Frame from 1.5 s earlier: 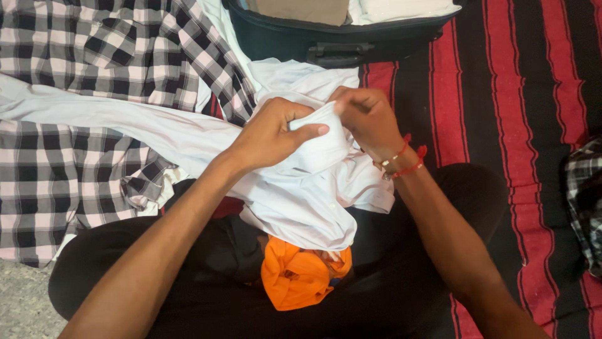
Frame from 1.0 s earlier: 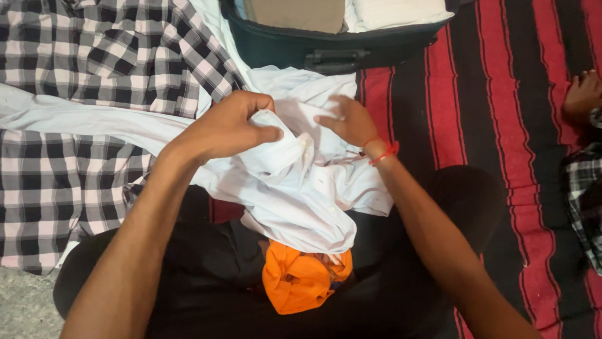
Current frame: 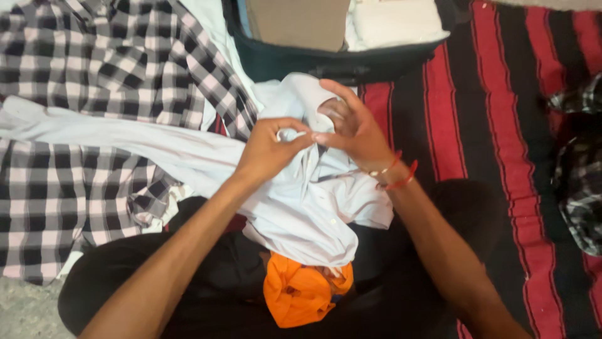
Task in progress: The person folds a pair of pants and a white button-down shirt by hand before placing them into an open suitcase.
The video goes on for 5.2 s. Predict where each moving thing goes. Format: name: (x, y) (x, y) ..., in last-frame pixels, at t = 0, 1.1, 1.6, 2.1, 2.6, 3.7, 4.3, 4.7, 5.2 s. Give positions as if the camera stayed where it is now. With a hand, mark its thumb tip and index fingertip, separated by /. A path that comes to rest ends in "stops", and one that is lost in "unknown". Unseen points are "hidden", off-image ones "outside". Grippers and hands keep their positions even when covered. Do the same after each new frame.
left hand: (313, 137)/(309, 140) (299, 127)/(297, 124) (309, 135)/(302, 121) (309, 140)/(311, 130) (308, 138)/(304, 128) (304, 137)/(303, 122) (301, 139)/(303, 137) (298, 124)/(302, 114) (280, 95)/(258, 74)
right hand: (321, 142)/(324, 87) (315, 137)/(310, 127) (318, 133)/(314, 123) (316, 135)/(312, 129) (313, 141)/(311, 130) (314, 141)/(311, 128) (314, 137)/(309, 121) (310, 141)/(318, 117) (329, 129)/(325, 119)

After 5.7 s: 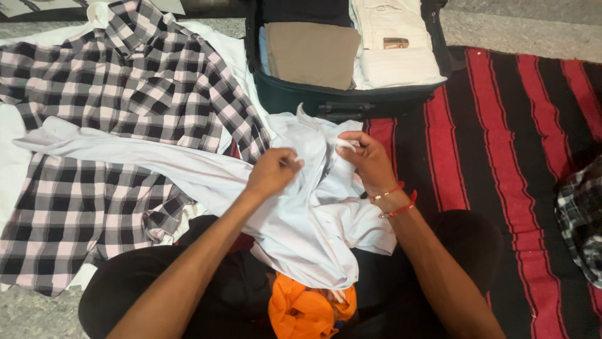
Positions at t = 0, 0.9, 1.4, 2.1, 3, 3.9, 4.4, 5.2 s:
left hand: (303, 161)/(293, 166) (282, 127)/(276, 141) (289, 131)/(283, 143) (318, 159)/(314, 167) (313, 157)/(314, 155) (312, 158)/(310, 156) (316, 157)/(308, 164) (307, 154)/(294, 142)
right hand: (340, 152)/(341, 141) (340, 150)/(342, 143) (316, 164)/(322, 151) (318, 168)/(319, 158) (326, 158)/(333, 137) (325, 161)/(328, 139) (315, 167)/(322, 139) (315, 166)/(323, 142)

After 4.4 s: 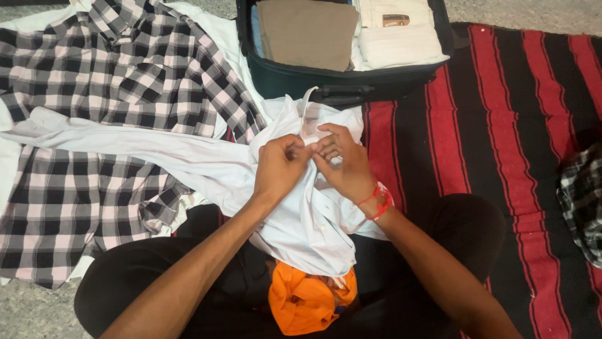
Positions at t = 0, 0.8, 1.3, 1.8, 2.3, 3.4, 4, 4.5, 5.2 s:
left hand: (314, 146)/(305, 154) (304, 142)/(290, 130) (315, 146)/(304, 121) (279, 111)/(276, 100) (288, 113)/(287, 101) (316, 147)/(296, 163) (315, 142)/(295, 162) (318, 147)/(314, 158) (315, 146)/(301, 164)
right hand: (313, 156)/(320, 127) (312, 156)/(320, 129) (324, 151)/(323, 139) (326, 155)/(321, 146) (311, 161)/(327, 128) (326, 146)/(323, 143) (331, 147)/(327, 138) (328, 152)/(326, 143) (324, 147)/(324, 140)

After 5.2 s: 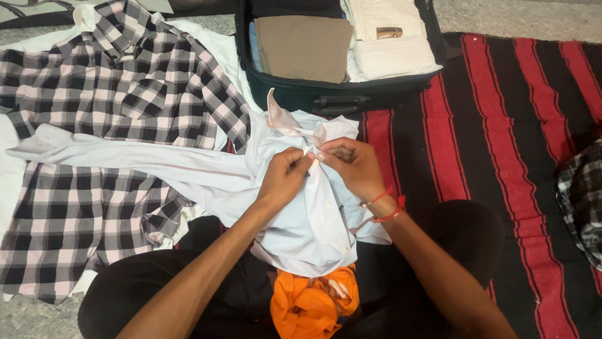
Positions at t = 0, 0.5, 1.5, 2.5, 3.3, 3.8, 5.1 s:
left hand: (312, 156)/(300, 173) (308, 152)/(302, 164) (307, 156)/(301, 165) (307, 158)/(299, 179) (301, 157)/(295, 177) (306, 157)/(304, 169) (313, 156)/(312, 162)
right hand: (322, 157)/(322, 150) (324, 156)/(323, 147) (318, 165)/(315, 153) (309, 167)/(317, 154) (305, 170)/(313, 152) (316, 166)/(317, 151) (316, 164)/(316, 149)

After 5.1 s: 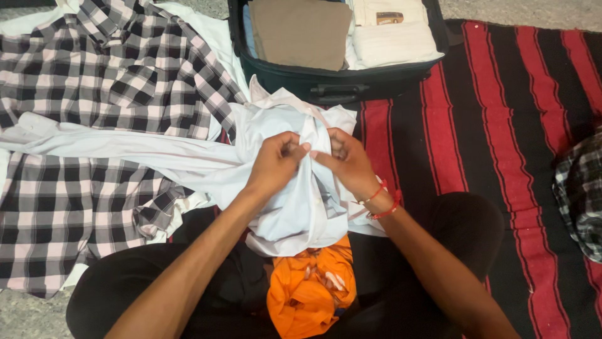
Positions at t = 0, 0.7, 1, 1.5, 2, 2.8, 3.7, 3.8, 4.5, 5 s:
white button-down shirt: (299, 181) (304, 176) (305, 176) (307, 177) (309, 178) stops
left hand: (309, 146)/(308, 153) (305, 143)/(309, 136) (309, 145)/(309, 133) (311, 150)/(310, 135) (314, 152)/(312, 138) (313, 160)/(309, 151) (311, 157)/(307, 150) (312, 156)/(308, 150) (315, 153)/(316, 147) (313, 152)/(313, 145)
right hand: (312, 155)/(312, 139) (325, 149)/(323, 141) (321, 155)/(324, 136) (324, 155)/(327, 136) (320, 159)/(324, 138) (323, 152)/(333, 134) (326, 145)/(333, 128) stops

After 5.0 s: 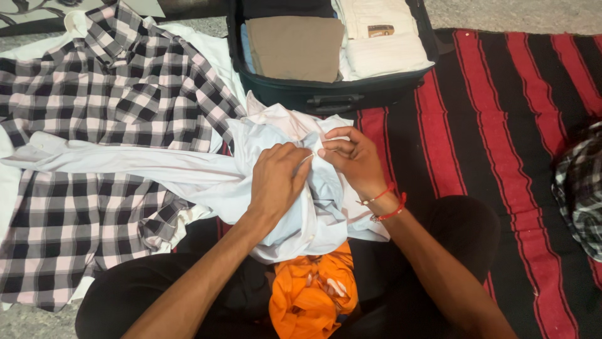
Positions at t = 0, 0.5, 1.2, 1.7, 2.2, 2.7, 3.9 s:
white button-down shirt: (310, 184) (310, 184) (307, 185) (308, 184) (312, 187) (306, 195) (300, 185)
left hand: (310, 161)/(309, 155) (309, 160)/(307, 154) (305, 161)/(301, 154) (303, 159)/(301, 157) (309, 166)/(305, 161) (320, 162)/(321, 146) (310, 152)/(311, 153)
right hand: (323, 154)/(328, 138) (319, 159)/(325, 139) (314, 158)/(322, 146) (316, 159)/(324, 157) (319, 164)/(330, 169) (326, 162)/(335, 166) (333, 143)/(329, 130)

